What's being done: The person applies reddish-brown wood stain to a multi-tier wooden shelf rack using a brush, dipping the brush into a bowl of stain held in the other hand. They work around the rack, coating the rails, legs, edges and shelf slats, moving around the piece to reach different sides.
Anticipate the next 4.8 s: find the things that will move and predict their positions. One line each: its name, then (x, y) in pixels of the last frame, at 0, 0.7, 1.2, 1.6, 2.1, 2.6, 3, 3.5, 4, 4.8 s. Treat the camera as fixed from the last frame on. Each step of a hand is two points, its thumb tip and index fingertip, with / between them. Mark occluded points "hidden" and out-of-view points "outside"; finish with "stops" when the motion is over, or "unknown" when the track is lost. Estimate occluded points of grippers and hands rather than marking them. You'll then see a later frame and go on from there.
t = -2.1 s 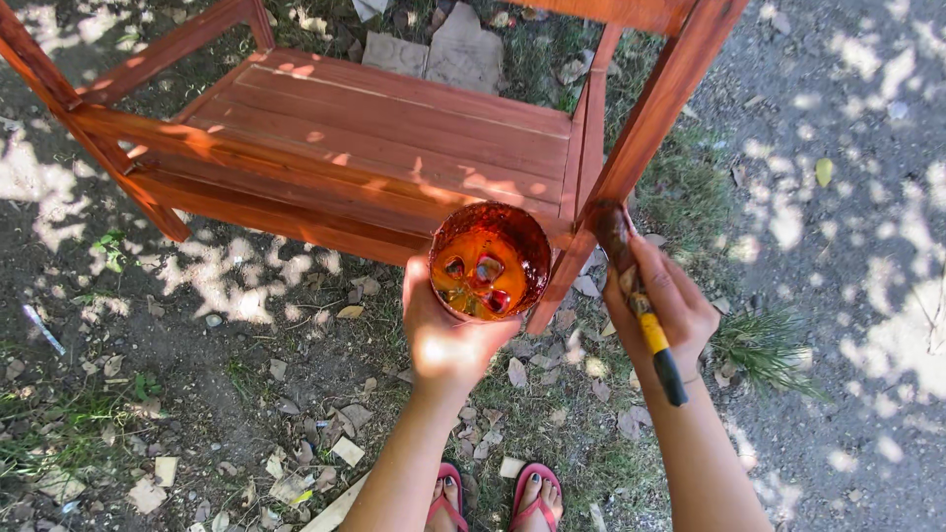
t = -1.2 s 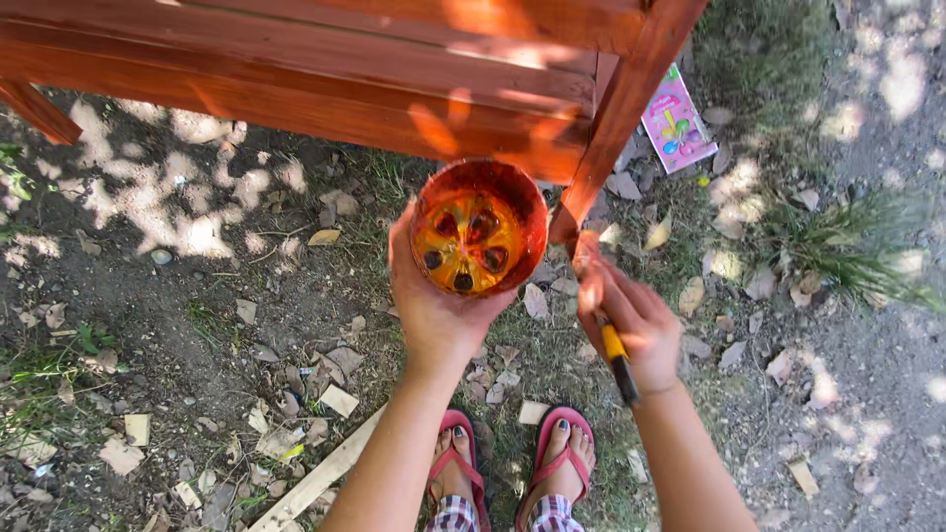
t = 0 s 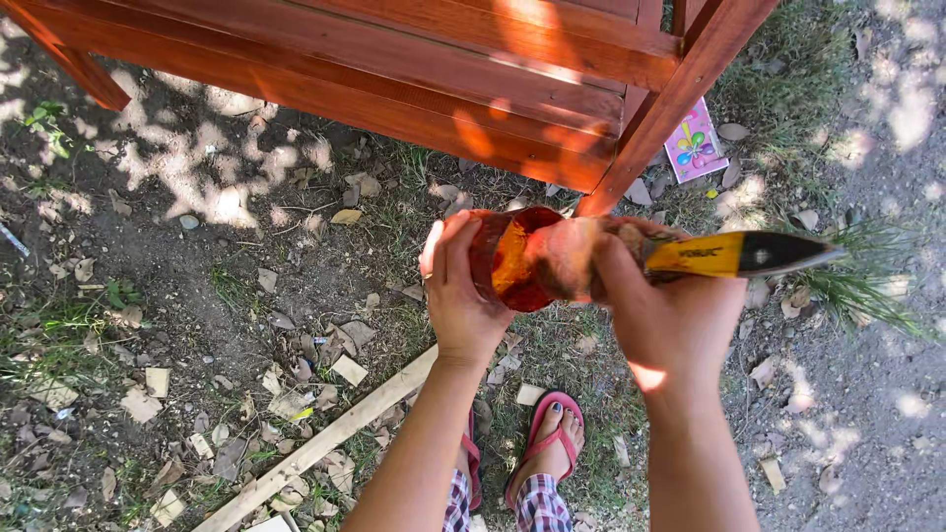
cut plastic cup of wood stain: (517, 259) (533, 263) (516, 246) (503, 254) (503, 249) (499, 255) (521, 237) (541, 130) outside hidden
yellow-handled brush with cloth-wrapped head: (673, 256) (564, 265) (639, 287) (670, 276) (604, 291) (605, 299) (694, 216) outside hidden hidden
left hand: (523, 276)/(471, 221) (545, 285)/(500, 235) (533, 286)/(471, 230) (526, 290)/(458, 238) (524, 288)/(459, 235) (519, 291)/(449, 239) (540, 276)/(465, 215) (575, 179)/(481, 95) outside unknown
right hand: (609, 245)/(610, 236) (531, 261)/(536, 270) (626, 286)/(629, 245) (655, 272)/(654, 232) (594, 291)/(588, 254) (601, 310)/(583, 266) (697, 222)/(670, 177) outside unknown

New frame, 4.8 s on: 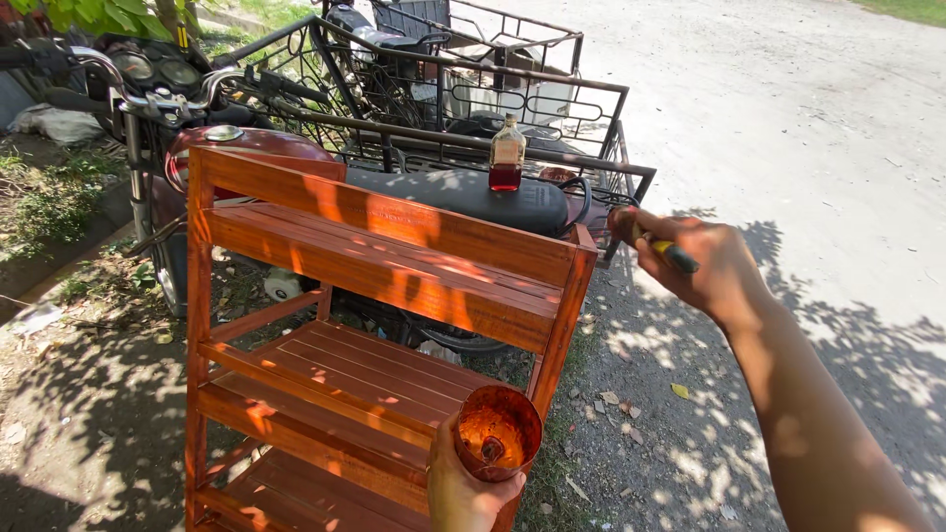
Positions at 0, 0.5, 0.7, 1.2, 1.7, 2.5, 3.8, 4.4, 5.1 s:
cut plastic cup of wood stain: (497, 433) (482, 434) (476, 434) (478, 426) (469, 421) (428, 501) outside outside outside
yellow-handled brush with cloth-wrapped head: (652, 241) (613, 322) (585, 372) (690, 312) (620, 334) (530, 530) outside outside outside
left hand: (520, 475)/(468, 409) (505, 474)/(453, 411) (499, 475)/(445, 412) (504, 471)/(447, 406) (501, 464)/(447, 407) outside/(406, 483) outside outside outside
right hand: (642, 252)/(635, 227) (601, 318)/(602, 292) (587, 358)/(582, 383) (670, 285)/(679, 280) (599, 312)/(610, 293) (515, 512)/(520, 482) outside outside outside

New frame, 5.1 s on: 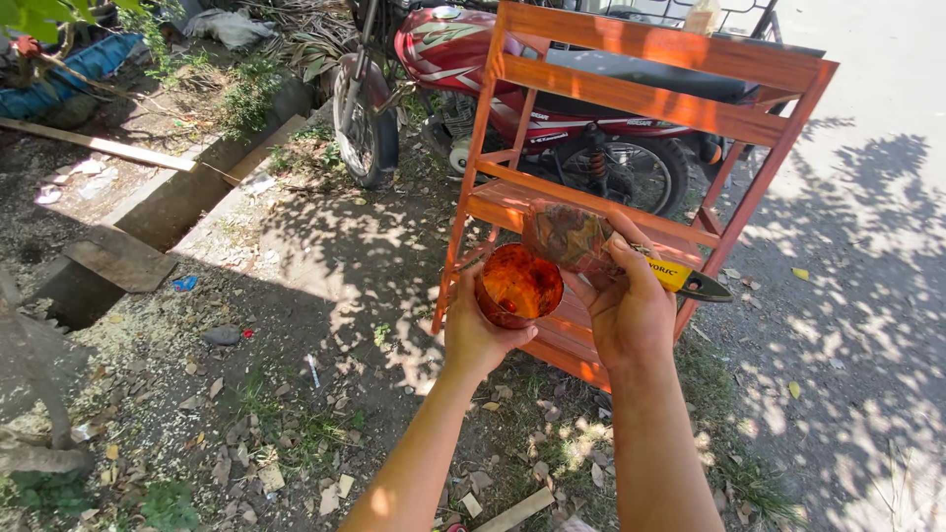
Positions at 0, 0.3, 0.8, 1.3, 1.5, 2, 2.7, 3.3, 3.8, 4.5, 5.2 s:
cut plastic cup of wood stain: (517, 287) (471, 276) (423, 225) (433, 174) (443, 171) (442, 153) (469, 109) (458, 126) (453, 134) (451, 133) (458, 126)
yellow-handled brush with cloth-wrapped head: (627, 256) (565, 234) (454, 202) (442, 178) (448, 166) (489, 164) (543, 70) (527, 55) (520, 71) (530, 41) (519, 78)
left hand: (536, 325)/(491, 264) (488, 317)/(440, 256) (442, 250)/(395, 196) (450, 190)/(418, 149) (454, 204)/(428, 147) (448, 180)/(433, 130) (475, 132)/(455, 100) (465, 148)/(445, 116) (459, 156)/(440, 122) (457, 156)/(438, 123) (463, 150)/(444, 117)
right hand: (621, 244)/(613, 213) (551, 224)/(547, 194) (434, 209)/(437, 188) (431, 185)/(434, 177) (439, 170)/(441, 159) (483, 154)/(488, 151) (527, 63)/(544, 44) (516, 49)/(526, 28) (514, 66)/(519, 43) (521, 38)/(527, 17) (514, 77)/(517, 53)

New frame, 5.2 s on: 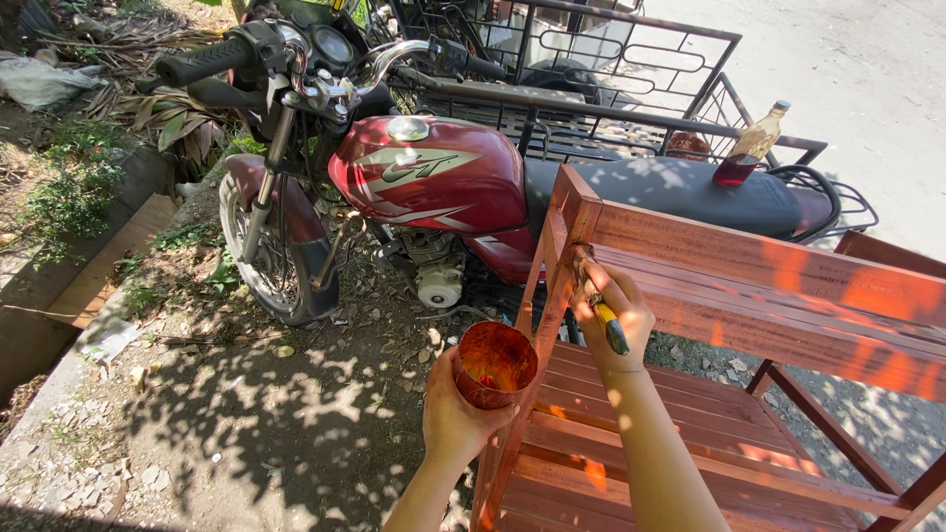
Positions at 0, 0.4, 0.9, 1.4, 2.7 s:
cut plastic cup of wood stain: (494, 364) (487, 391) (462, 429) (453, 470) (461, 486)
yellow-handled brush with cloth-wrapped head: (596, 299) (573, 353) (539, 424) (514, 500) (511, 499)
left hand: (515, 411)/(467, 348) (507, 438)/(462, 375) (483, 471)/(439, 410) (474, 510)/(432, 459) (482, 522)/(440, 467)
right hand: (583, 290)/(588, 260) (555, 345)/(569, 319) (528, 413)/(541, 389) (509, 484)/(518, 464) (508, 488)/(512, 464)

